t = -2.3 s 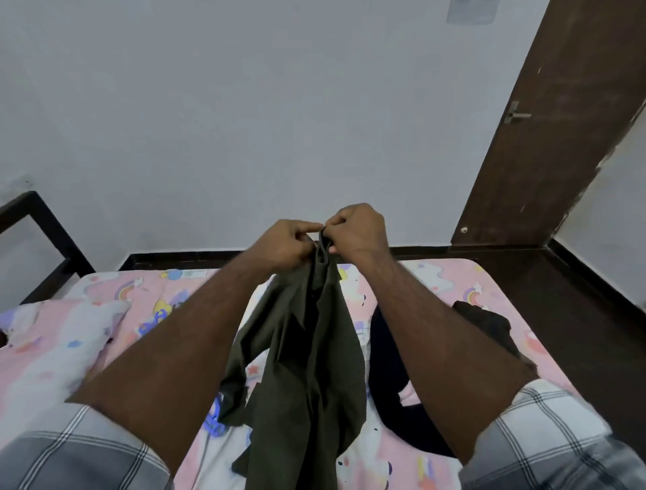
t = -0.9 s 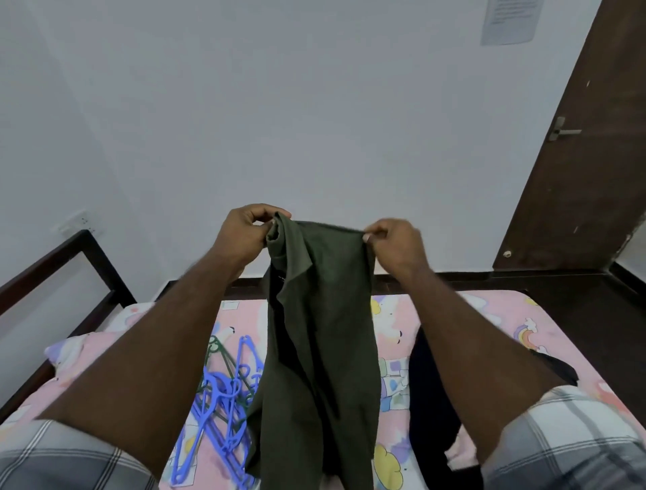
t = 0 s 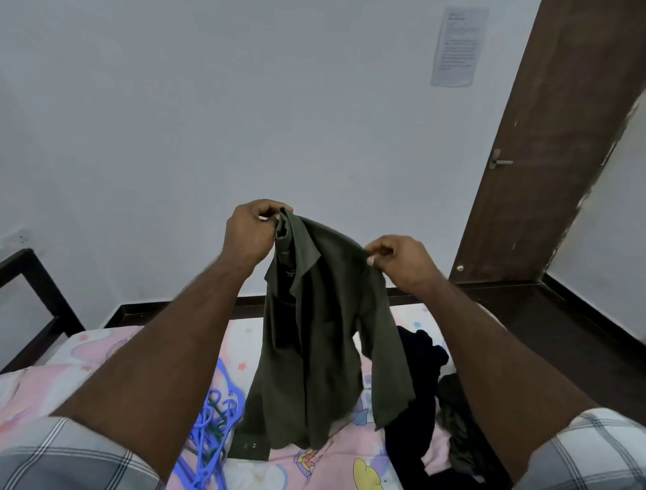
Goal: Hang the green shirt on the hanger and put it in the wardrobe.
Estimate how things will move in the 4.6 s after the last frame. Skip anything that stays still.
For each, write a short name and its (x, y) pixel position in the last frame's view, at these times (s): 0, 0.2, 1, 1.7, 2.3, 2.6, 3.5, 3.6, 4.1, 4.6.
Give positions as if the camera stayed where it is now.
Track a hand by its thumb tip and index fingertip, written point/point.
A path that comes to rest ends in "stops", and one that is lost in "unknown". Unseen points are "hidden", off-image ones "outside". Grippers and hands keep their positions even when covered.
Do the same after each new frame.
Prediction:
olive green button-up shirt: (318, 338) (313, 347) (347, 339) (346, 371) (357, 359) (369, 361) (353, 359) (351, 353) (336, 346) (334, 374)
left hand: (273, 218)/(291, 212) (282, 223)/(303, 218) (289, 242)/(306, 241) (344, 248)/(343, 241) (311, 313)/(327, 305) (323, 338)/(322, 318) (263, 281)/(271, 275) (243, 268)/(253, 261) (227, 259)/(235, 259) (228, 303)/(232, 304)
right hand: (372, 261)/(366, 255) (369, 291)/(364, 292) (407, 238)/(400, 234) (363, 256)/(357, 246) (396, 252)/(393, 242) (400, 248)/(398, 239) (418, 258)/(414, 241) (437, 254)/(431, 237) (458, 255)/(448, 249) (448, 275)/(452, 276)

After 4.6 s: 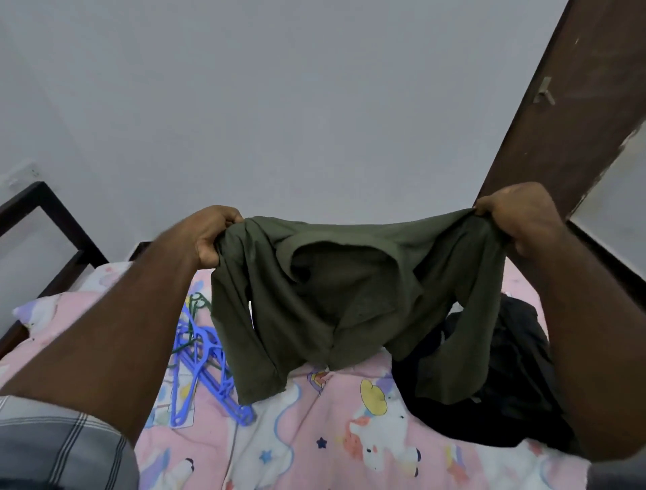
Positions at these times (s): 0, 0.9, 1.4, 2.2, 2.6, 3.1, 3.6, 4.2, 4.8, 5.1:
olive green button-up shirt: (348, 303) (348, 328) (343, 335) (345, 340) (345, 335) (345, 340) (344, 348) (343, 349) (345, 394) (344, 395)
left hand: (242, 232)/(246, 233) (299, 283)/(300, 289) (304, 350)/(300, 348) (288, 387)/(275, 388) (284, 390)/(278, 386) (290, 384)/(286, 388) (260, 393)/(272, 410) (274, 433)/(275, 428) (241, 474)/(237, 487) (266, 447)/(255, 446)
right hand: (476, 207)/(479, 208) (388, 283)/(387, 286) (348, 344)/(348, 341) (396, 373)/(398, 378) (401, 353)/(404, 366) (397, 376)/(395, 379) (398, 414)/(405, 410) (395, 422)/(395, 419) (457, 472)/(470, 479) (417, 455)/(426, 448)

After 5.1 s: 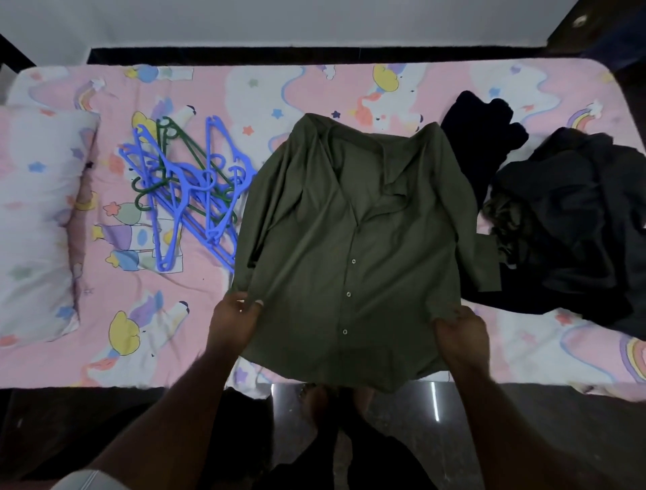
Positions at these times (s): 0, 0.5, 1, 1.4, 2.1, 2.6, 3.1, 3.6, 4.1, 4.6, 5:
olive green button-up shirt: (355, 253) (363, 234) (363, 234) (363, 234) (363, 234) (363, 234) (361, 231) (358, 227) (356, 224) (363, 200) (364, 206)
blue plastic hanger: (232, 174) (232, 174) (232, 174) (234, 173) (251, 115) (322, 154) (317, 146) (327, 157) (325, 155) (359, 139) (363, 138)
left hand: (260, 302)/(248, 300) (319, 245)/(306, 235) (244, 227)/(237, 223) (204, 227)/(203, 227) (226, 152)/(227, 156) (343, 157)/(344, 155) (340, 152)/(340, 152) (310, 134)/(312, 135) (309, 142)/(312, 142) (343, 130)/(345, 130) (328, 123)/(335, 120)
right hand: (437, 322)/(448, 314) (392, 249)/(402, 235) (285, 224)/(287, 217) (222, 220)/(226, 225) (283, 179)/(279, 174) (378, 199)/(370, 192) (393, 170)/(392, 174) (389, 170)/(389, 175) (397, 164)/(394, 168) (387, 139)/(387, 136) (393, 137)/(393, 134)

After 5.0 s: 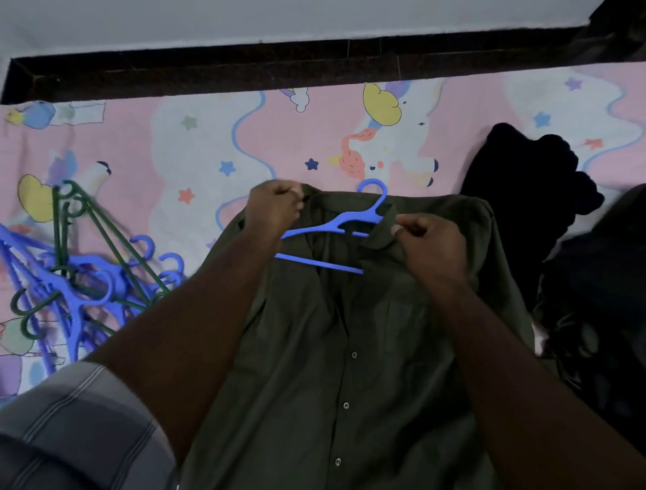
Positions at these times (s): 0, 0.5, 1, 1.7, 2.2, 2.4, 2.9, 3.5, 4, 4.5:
olive green button-up shirt: (353, 349) (350, 340) (350, 335) (349, 344) (351, 363) (350, 372) (345, 368) (345, 373) (345, 381) (346, 387)
blue plastic hanger: (348, 224) (333, 228) (352, 217) (352, 214) (352, 229) stops
left hand: (295, 197)/(304, 195) (308, 210)/(302, 222) (274, 202)/(279, 206) (260, 186)/(274, 182) (325, 300)/(331, 300) (338, 354)/(334, 340) (336, 409)/(329, 408) (324, 334)/(329, 324) (338, 333)/(339, 330) (340, 335)/(342, 330)
right hand: (397, 226)/(397, 217) (346, 223)/(343, 218) (363, 214)/(355, 203) (375, 210)/(369, 201) (370, 301)/(374, 299) (343, 340)/(360, 331) (343, 391)/(344, 378) (335, 335)/(350, 323) (345, 336)/(349, 337) (347, 334)/(351, 331)

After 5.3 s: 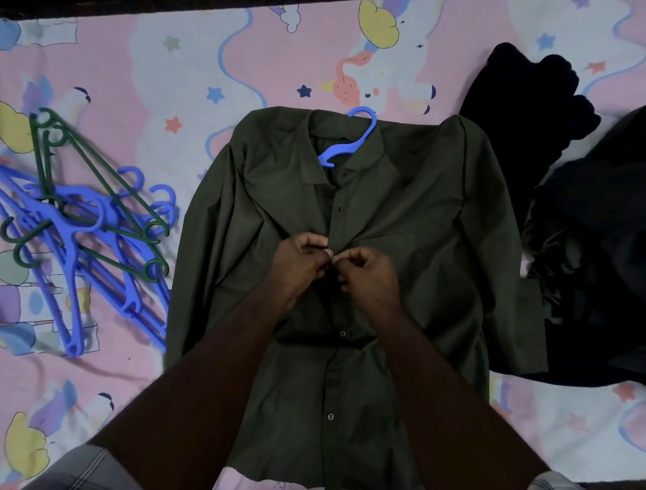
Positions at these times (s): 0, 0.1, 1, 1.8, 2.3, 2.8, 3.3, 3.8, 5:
olive green button-up shirt: (338, 298) (338, 299) (336, 289) (336, 284) (339, 288) (339, 286) (339, 285) (338, 280) (340, 274)
left hand: (329, 251)/(327, 246) (329, 252)/(326, 244) (319, 223)/(323, 218) (325, 212)/(326, 211) (333, 208)/(336, 204) (331, 202)/(333, 204) (328, 214)/(328, 207) (314, 200)/(323, 180) (336, 177)/(337, 179)
right hand: (336, 258)/(336, 263) (340, 260)/(338, 263) (336, 217)/(351, 208) (340, 212)/(342, 217) (340, 216)/(339, 215) (336, 210)/(332, 216) (340, 214)/(342, 219) (340, 148)/(349, 174) (342, 189)/(363, 182)

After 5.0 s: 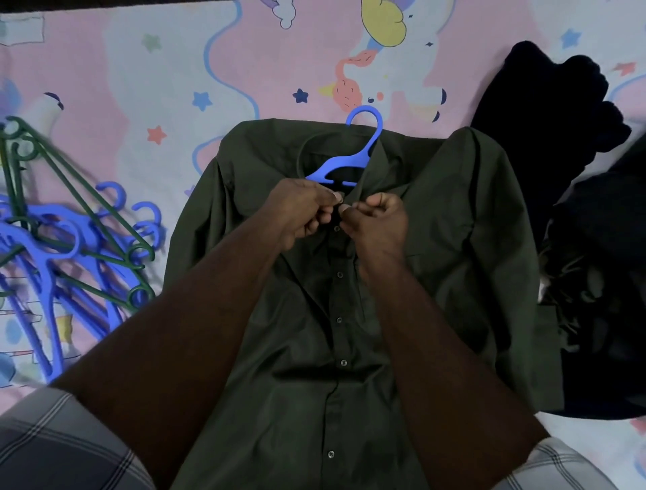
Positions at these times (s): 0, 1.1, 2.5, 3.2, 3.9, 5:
olive green button-up shirt: (341, 313) (341, 317) (339, 306) outside hidden hidden
blue plastic hanger: (348, 162) (348, 162) (347, 135) (154, 24) hidden hidden
left hand: (336, 198)/(337, 200) (335, 198)/(327, 187) (309, 198)/(302, 189) (103, 185)/(69, 180) unknown
right hand: (343, 211)/(366, 205) (345, 211)/(363, 204) (367, 72)/(367, 62) unknown

